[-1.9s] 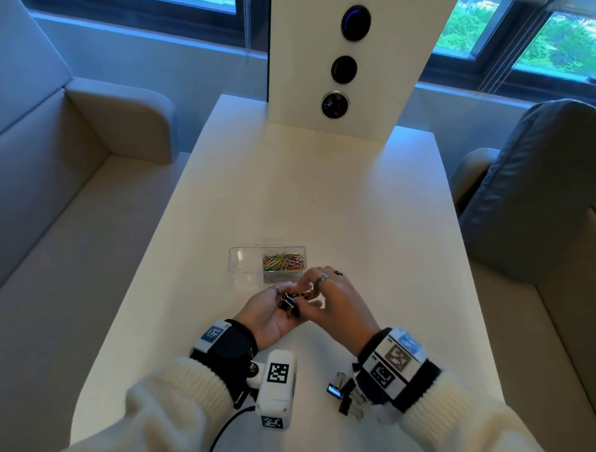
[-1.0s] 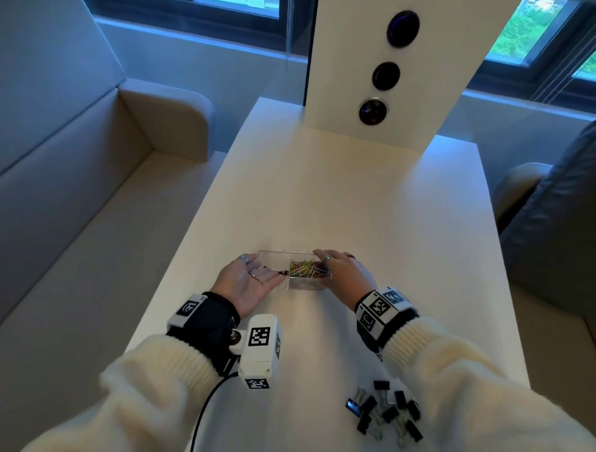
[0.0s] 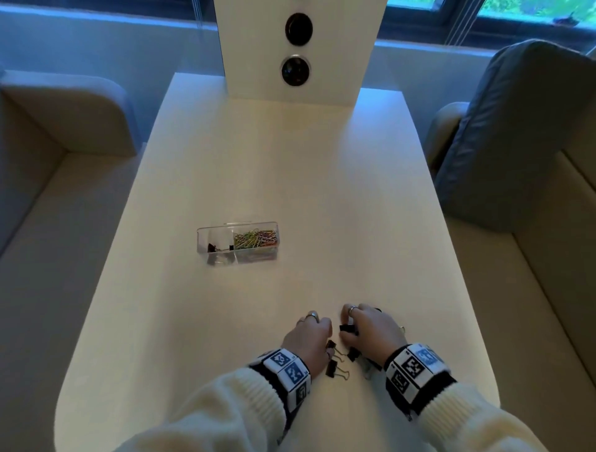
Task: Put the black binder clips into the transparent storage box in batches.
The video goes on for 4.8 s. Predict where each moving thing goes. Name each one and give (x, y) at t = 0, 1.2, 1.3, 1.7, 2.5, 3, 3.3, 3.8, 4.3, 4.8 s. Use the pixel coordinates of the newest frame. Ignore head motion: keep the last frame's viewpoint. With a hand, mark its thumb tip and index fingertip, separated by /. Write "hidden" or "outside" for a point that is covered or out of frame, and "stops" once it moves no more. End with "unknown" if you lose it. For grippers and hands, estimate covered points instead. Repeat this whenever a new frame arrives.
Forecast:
black binder clip: (330, 347) (275, 280) (266, 285) (257, 296) (256, 310) (259, 313) (227, 289) (195, 247) hidden hidden
black binder clip: (348, 329) (311, 278) (297, 276) (258, 291) (259, 300) (261, 304) (237, 281) hidden hidden hidden
black binder clip: hidden (333, 341) (333, 341) (333, 341) (345, 335) (275, 297) (237, 277) hidden hidden hidden
left hand: (331, 344)/(327, 327) (274, 286)/(284, 279) (267, 279)/(275, 276) (266, 278)/(288, 276) (268, 288)/(286, 289) (263, 287)/(286, 288) (237, 267)/(252, 264) (197, 235)/(215, 231) (221, 245)/(232, 237) (338, 371)/(349, 343)
right hand: (339, 328)/(342, 319) (306, 286)/(310, 279) (295, 284)/(297, 276) (262, 294)/(260, 280) (344, 343)/(339, 333) (269, 303)/(273, 298) (260, 248)/(263, 220) (252, 241)/(251, 215) (294, 234)/(294, 215) (371, 332)/(366, 309)

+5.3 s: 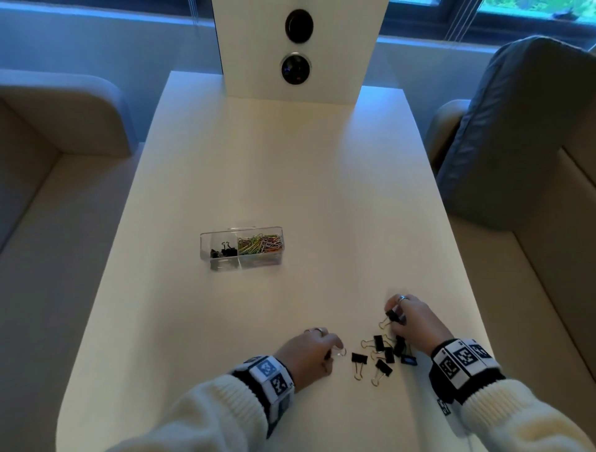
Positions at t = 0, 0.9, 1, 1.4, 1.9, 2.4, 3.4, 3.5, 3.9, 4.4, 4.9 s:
black binder clip: (331, 354) (286, 315) (283, 315) (281, 311) (268, 298) (211, 256) hidden hidden hidden hidden hidden
black binder clip: (393, 316) (295, 326) (292, 326) (290, 321) (275, 309) hidden hidden hidden hidden hidden hidden
black binder clip: (378, 343) (378, 343) (378, 343) (379, 336) (276, 299) hidden hidden hidden hidden hidden hidden
black binder clip: (359, 359) (359, 359) (359, 359) (359, 359) (359, 359) (359, 359) (359, 359) (362, 362) (348, 367) (295, 323) (295, 333)
black binder clip: hidden hidden hidden hidden hidden hidden (404, 334) (404, 334) (407, 343) (409, 322) (357, 312)
left hand: (328, 353)/(340, 339) (292, 300)/(310, 304) (291, 301)/(308, 303) (287, 296)/(304, 299) (265, 279)/(289, 281) (205, 240)/(208, 242) (350, 351)/(367, 334) (349, 360)/(374, 348) (335, 359)/(346, 346) (307, 329)/(310, 325) (292, 303)/(310, 318)
right hand: (392, 324)/(385, 314) (361, 322)/(362, 308) (371, 348)/(369, 327) (376, 338)/(377, 335) (269, 293)/(270, 276) (265, 247)/(260, 220) (402, 358)/(394, 331) (405, 367)/(396, 338) (401, 356)/(401, 347) (403, 336)/(406, 327) (359, 325)/(362, 311)

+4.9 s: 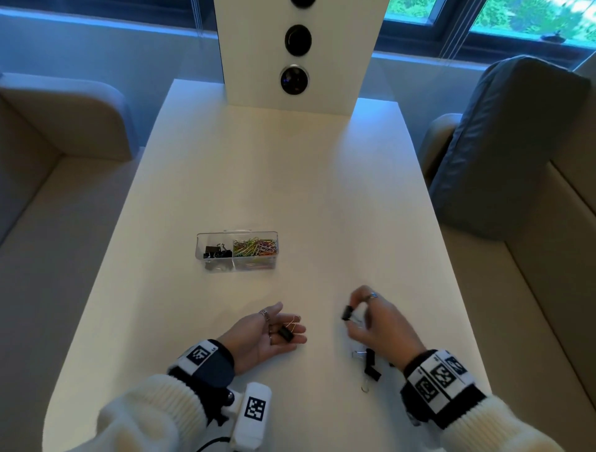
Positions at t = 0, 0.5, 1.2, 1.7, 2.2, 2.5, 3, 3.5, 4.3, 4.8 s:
black binder clip: (286, 333) (286, 320) (292, 313) (227, 281) (213, 246) hidden hidden hidden hidden hidden
black binder clip: (347, 313) (296, 324) (301, 317) (237, 282) hidden hidden hidden hidden hidden hidden
black binder clip: (384, 348) (384, 348) (329, 307) (239, 277) hidden hidden hidden hidden hidden hidden
black binder clip: (370, 357) (370, 357) (370, 357) (370, 357) (370, 357) (370, 357) (370, 357) (362, 352) (315, 309) (298, 302)
black binder clip: (394, 361) (394, 361) (394, 361) (394, 361) (394, 361) (394, 361) (394, 361) (388, 353) (328, 309) (301, 309)
left hand: (284, 303)/(301, 318) (294, 303)/(311, 308) (297, 291)/(314, 301) (229, 261)/(247, 263) (200, 239)/(221, 246) (214, 248)/(224, 243) (353, 346)/(361, 323) (354, 350)/(358, 344) (314, 295)/(334, 301) (299, 287)/(322, 293)
right hand: (349, 326)/(351, 312) (366, 331)/(368, 315) (325, 318)/(324, 304) (258, 255)/(264, 220) (263, 248)/(257, 223) (285, 260)/(287, 219) (389, 372)/(377, 339) (385, 367)/(385, 349) (321, 319)/(327, 303) (362, 387)/(350, 352)

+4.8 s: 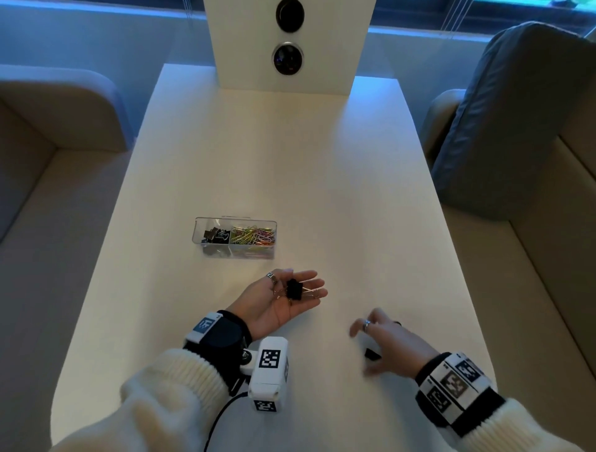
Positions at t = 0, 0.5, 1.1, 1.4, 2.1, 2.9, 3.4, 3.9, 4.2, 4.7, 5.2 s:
transparent storage box: (236, 238) (236, 238) (236, 238) (232, 237) (232, 237) (231, 237) (229, 237) (231, 235) (228, 234) (228, 235) (274, 242)
black binder clip: (292, 286) (281, 285) (225, 267) (197, 238) hidden hidden hidden hidden hidden hidden hidden
black binder clip: (295, 293) (284, 291) (232, 263) (205, 236) hidden hidden hidden hidden hidden hidden hidden
black binder clip: (372, 355) (360, 349) (236, 260) (211, 233) hidden hidden hidden hidden hidden hidden hidden
left hand: (296, 272)/(320, 277) (281, 268)/(308, 271) (223, 245)/(248, 239) (194, 219)/(211, 221) (192, 225)/(203, 224) (196, 228)/(194, 221) (199, 225)/(198, 226) (219, 250)/(211, 218) (218, 249)/(211, 219) (219, 250)/(213, 219) (260, 257)/(252, 222)
right hand: (363, 369)/(350, 335) (357, 355)/(361, 347) (247, 231)/(256, 205) (246, 263)/(250, 214) (251, 247)/(251, 220) (218, 233)/(214, 224) (221, 247)/(219, 234) (205, 229)/(208, 223) (197, 227)/(205, 224) (225, 233)/(233, 203) (293, 250)/(293, 225)

